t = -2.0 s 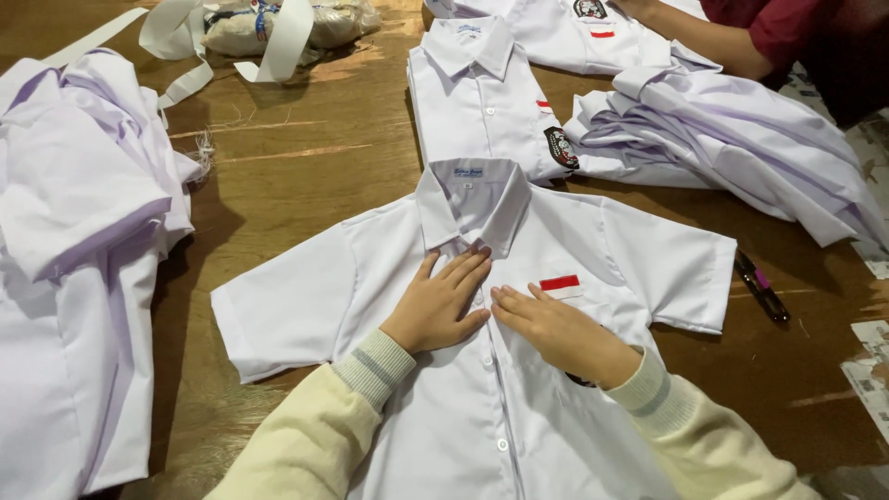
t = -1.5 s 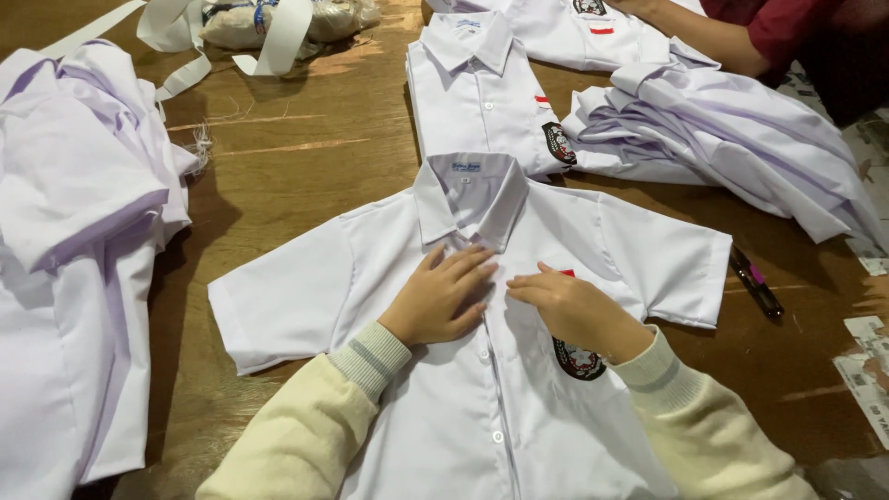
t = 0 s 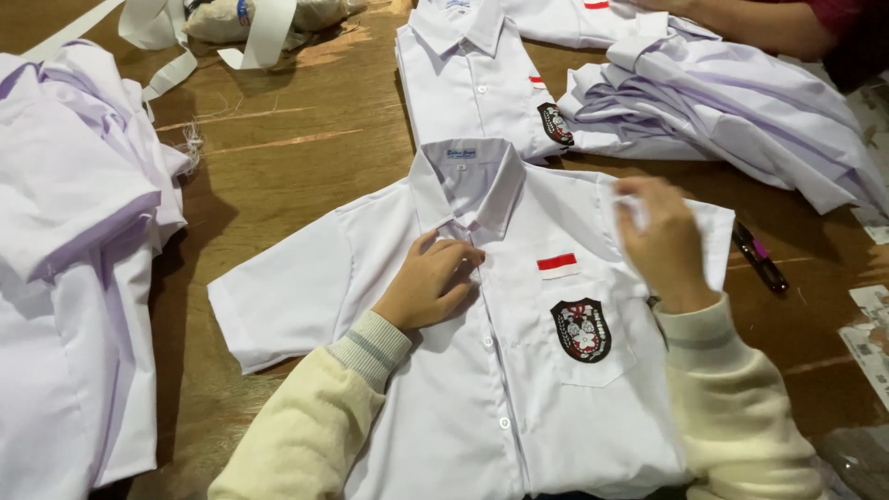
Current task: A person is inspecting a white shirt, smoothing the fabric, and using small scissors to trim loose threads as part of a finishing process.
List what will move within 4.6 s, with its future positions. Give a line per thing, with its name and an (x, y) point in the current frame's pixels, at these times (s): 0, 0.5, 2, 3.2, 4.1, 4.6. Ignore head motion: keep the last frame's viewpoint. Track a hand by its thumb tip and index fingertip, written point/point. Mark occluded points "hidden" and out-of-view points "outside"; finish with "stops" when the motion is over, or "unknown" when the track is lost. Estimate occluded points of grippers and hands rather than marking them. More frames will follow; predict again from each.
black and purple thread snips: (758, 257) (756, 253) (570, 246) (517, 275) stops
right hand: (627, 210)/(621, 193) (738, 258)/(769, 252) (554, 247)/(547, 228) (506, 285)/(505, 268) stops

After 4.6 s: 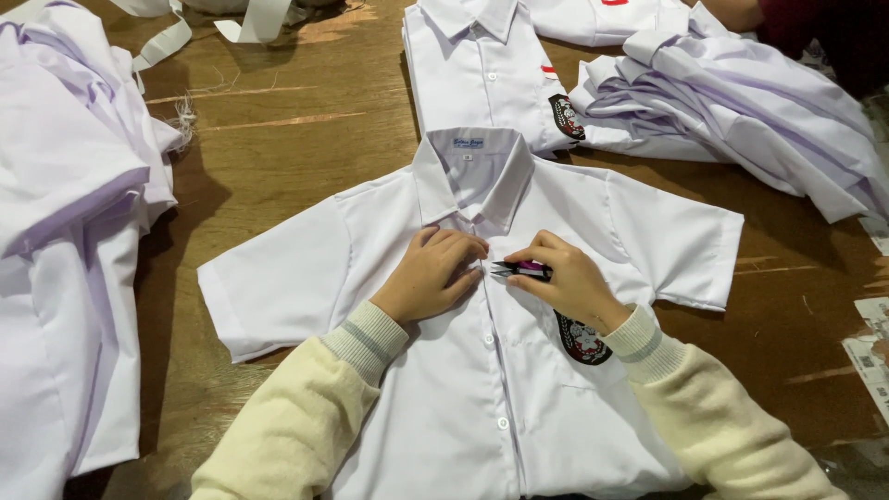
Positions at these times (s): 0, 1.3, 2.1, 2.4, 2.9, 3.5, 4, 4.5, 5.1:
black and purple thread snips: (522, 269) (521, 271) (528, 258) (534, 248) stops
left hand: (479, 272)/(482, 257) (479, 273)/(482, 258) (477, 273)/(482, 260) (479, 283)/(491, 273) (484, 285)/(492, 273) (486, 274)/(484, 272) (448, 218)/(449, 220) (482, 265)/(474, 260) (493, 280)/(484, 277)
right hand: (511, 281)/(510, 262) (509, 280)/(509, 267) (512, 267)/(512, 249) (519, 251)/(520, 232) (517, 251)/(520, 232) (513, 255)/(518, 234) (518, 248)/(520, 231) stops

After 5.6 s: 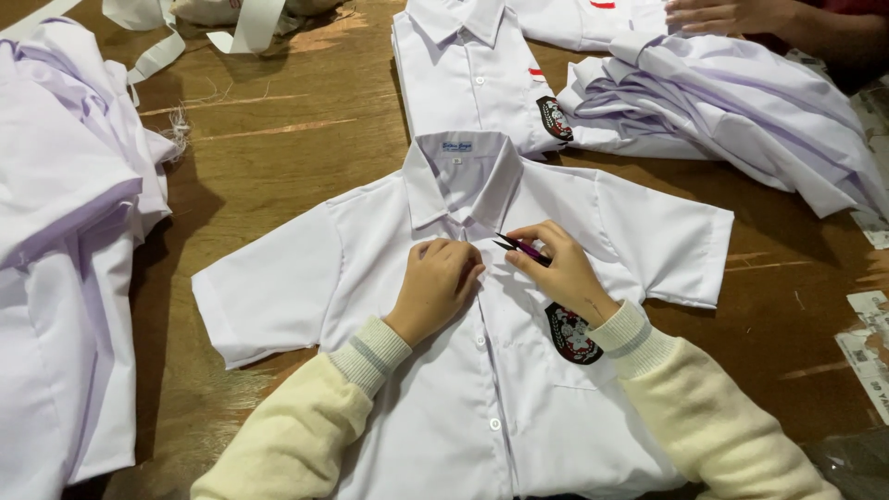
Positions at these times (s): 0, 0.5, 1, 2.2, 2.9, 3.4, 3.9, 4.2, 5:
black and purple thread snips: (524, 250) (515, 276) (512, 278) (519, 272) (531, 239) (532, 235) (533, 231) (531, 232) (529, 265)
left hand: (481, 267)/(476, 267) (489, 299)/(477, 264) (490, 300)/(476, 263) (488, 299)/(478, 264) (482, 281)/(479, 277) (478, 261)/(475, 262) (481, 267)/(475, 259) (488, 290)/(483, 277) (484, 277)/(477, 277)
right hand: (505, 254)/(508, 234) (504, 289)/(501, 269) (502, 289)/(500, 272) (502, 279)/(500, 268) (519, 243)/(520, 224) (520, 237)/(521, 220) (527, 233)/(524, 223) (525, 235)/(522, 225) (513, 275)/(508, 256)

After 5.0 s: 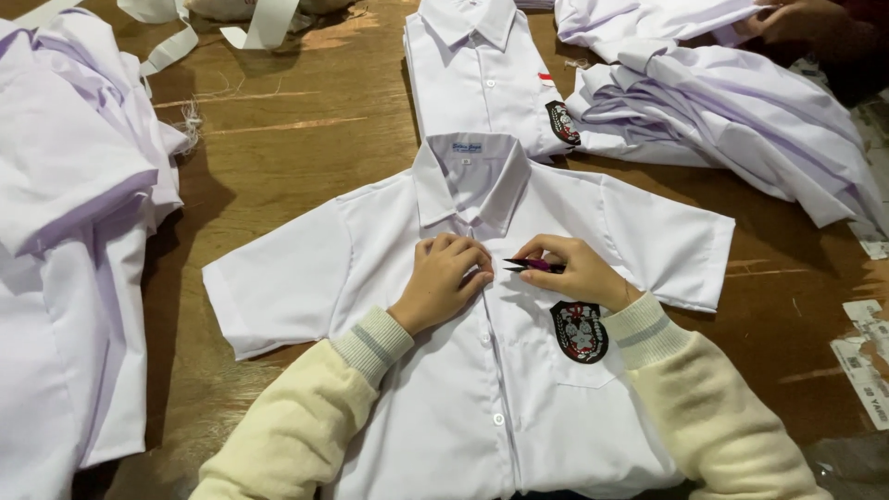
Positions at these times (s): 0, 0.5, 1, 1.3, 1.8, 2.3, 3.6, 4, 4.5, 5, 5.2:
black and purple thread snips: (535, 265) (525, 276) (523, 277) (521, 276) (520, 282) (526, 277) (519, 280) (521, 281) (521, 281) (535, 249) (590, 223)
left hand: (491, 276)/(484, 276) (495, 296)/(488, 268) stops
right hand: (519, 275)/(514, 256) (513, 286)/(511, 269) (510, 286)/(510, 272) (512, 286)/(512, 273) (510, 290)/(508, 278) (515, 288)/(514, 271) (510, 289)/(509, 275) (509, 289)/(509, 276) (510, 288)/(509, 278) (525, 252)/(524, 235) (598, 202)/(582, 197)

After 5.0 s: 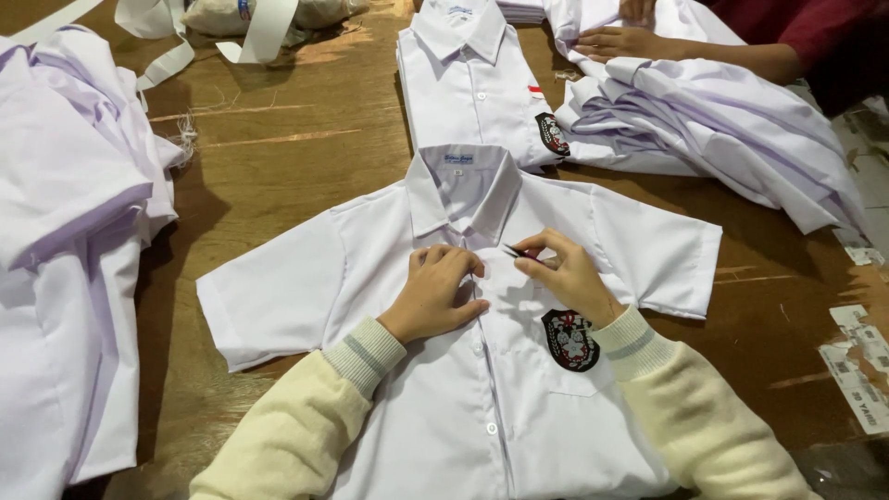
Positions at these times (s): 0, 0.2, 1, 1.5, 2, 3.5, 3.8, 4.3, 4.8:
white short-sleeved school shirt: (478, 340) (478, 340) (478, 340) (478, 340) (478, 340) (477, 337) (476, 335) (478, 296) (473, 305)
black and purple thread snips: (526, 257) (579, 231) (654, 228) (653, 226) (650, 226) (613, 214) (626, 205) (658, 84) (510, 262)
left hand: (487, 305)/(480, 276) (488, 302)/(483, 274) (487, 286)/(476, 287) (486, 286)/(477, 286) (485, 288)/(476, 288) (363, 222)/(349, 195) (353, 216)/(347, 201) (311, 94)/(298, 78) (460, 284)/(449, 250)
right hand: (516, 261)/(516, 244) (588, 211)/(572, 206) (658, 192)/(648, 215) (654, 191)/(644, 214) (652, 191)/(643, 213) (600, 216)/(602, 192) (603, 204)/(613, 193) (637, 93)/(647, 85) (497, 264)/(496, 258)

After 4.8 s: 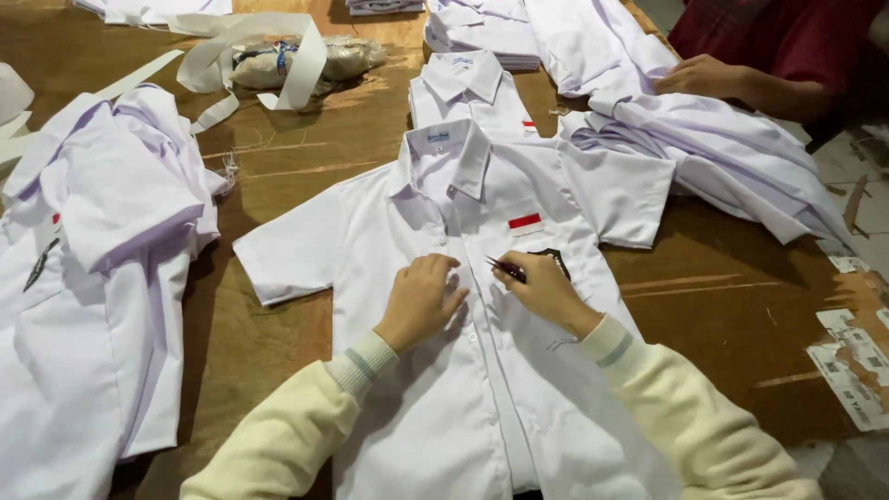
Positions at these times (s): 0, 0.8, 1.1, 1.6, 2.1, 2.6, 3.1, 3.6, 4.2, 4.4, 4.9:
black and purple thread snips: (508, 269) (502, 280) (502, 282) (500, 287) (506, 285) (537, 247) stops
left hand: (464, 291)/(454, 260) (465, 303)/(456, 291) (480, 319)/(462, 288) (468, 313)/(463, 302) (476, 319)/(479, 299) (479, 330)/(494, 306) (471, 299)/(482, 278) (482, 295)/(476, 292) (472, 266)/(471, 269) (483, 279)/(475, 274) (483, 283)/(478, 284)
right hand: (496, 271)/(496, 266) (488, 287)/(490, 273) (486, 289)/(488, 274) (485, 299)/(486, 281) (495, 295)/(486, 283) (519, 248)/(513, 246) (515, 252)/(511, 248) stops

